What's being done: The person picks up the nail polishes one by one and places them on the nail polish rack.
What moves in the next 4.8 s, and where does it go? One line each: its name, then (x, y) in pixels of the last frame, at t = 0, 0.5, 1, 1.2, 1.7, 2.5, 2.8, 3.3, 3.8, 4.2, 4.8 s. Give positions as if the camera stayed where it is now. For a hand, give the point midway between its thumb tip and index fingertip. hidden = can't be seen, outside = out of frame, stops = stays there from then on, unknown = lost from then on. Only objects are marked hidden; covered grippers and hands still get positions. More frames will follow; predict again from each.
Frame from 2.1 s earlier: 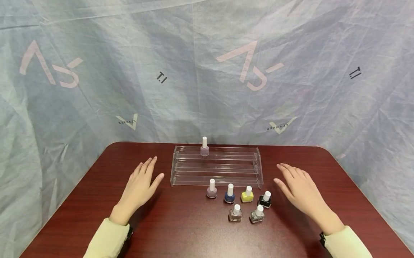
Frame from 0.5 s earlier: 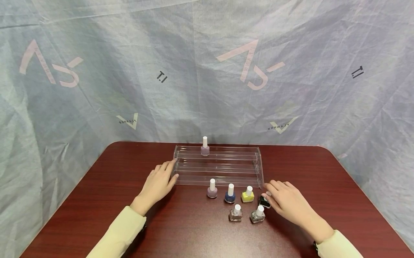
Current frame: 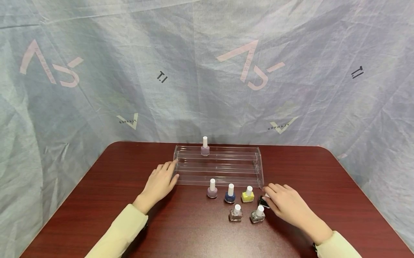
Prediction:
black nail polish bottle: (265, 200) (264, 200) (264, 200) (264, 200) (265, 199) (268, 188) (268, 184) (264, 180) (257, 174) (251, 169) (244, 163)
right hand: (265, 196) (265, 198) (266, 198) (266, 199) (267, 197) (271, 186) (270, 182) (268, 177) (261, 172) (254, 167) (247, 160)

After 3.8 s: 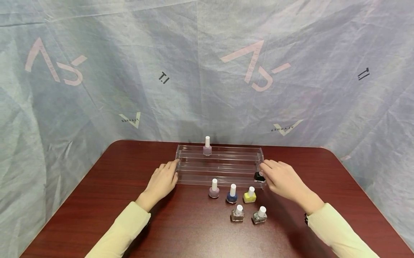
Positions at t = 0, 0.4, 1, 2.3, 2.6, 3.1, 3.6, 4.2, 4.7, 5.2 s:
black nail polish bottle: (260, 175) (254, 170) (247, 164) (239, 147) (236, 146) stops
right hand: (264, 173) (257, 168) (250, 161) (242, 146) (240, 145) (238, 144) (238, 146) (237, 147) stops

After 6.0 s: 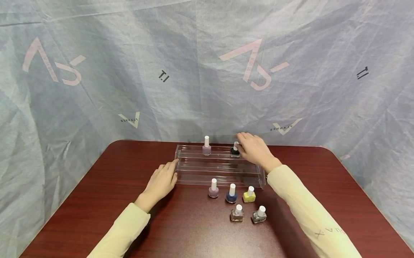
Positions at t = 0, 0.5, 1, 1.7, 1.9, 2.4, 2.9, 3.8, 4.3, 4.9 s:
right hand: (236, 142) (241, 144) (241, 152) (240, 165) (242, 170) (245, 179) (246, 186) (248, 192) stops

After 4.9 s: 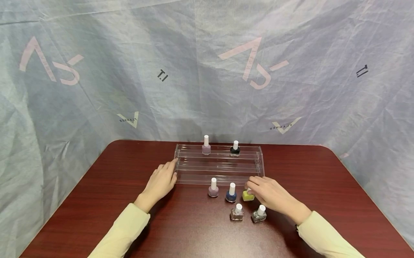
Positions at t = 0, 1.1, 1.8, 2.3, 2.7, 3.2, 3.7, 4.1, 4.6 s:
yellow nail polish bottle: (248, 193) (246, 185) (240, 177) (235, 172) (230, 168) (226, 164) (222, 160) (218, 159) (213, 158)
right hand: (249, 192) (247, 181) (242, 174) (235, 170) (231, 166) (227, 161) (221, 157) (217, 155) (212, 154)

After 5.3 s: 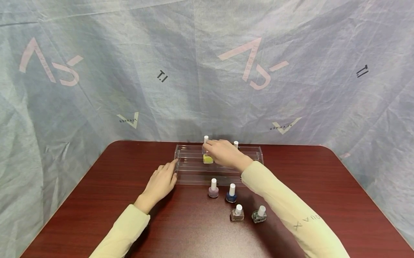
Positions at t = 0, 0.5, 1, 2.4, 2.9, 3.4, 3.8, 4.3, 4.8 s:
right hand: (207, 153) (206, 156) (205, 158) (203, 159) (203, 158) (205, 157) (208, 158) (217, 163) (225, 169)

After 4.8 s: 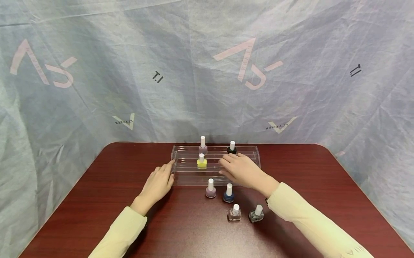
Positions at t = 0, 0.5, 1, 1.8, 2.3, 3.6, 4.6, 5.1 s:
dark blue nail polish bottle: (229, 195) (229, 195) (229, 195) (228, 195) (228, 195) (231, 189) (235, 172) (236, 166)
right hand: (221, 169) (227, 175) (228, 182) (230, 190) (229, 191) (234, 185) (236, 168) (238, 160)

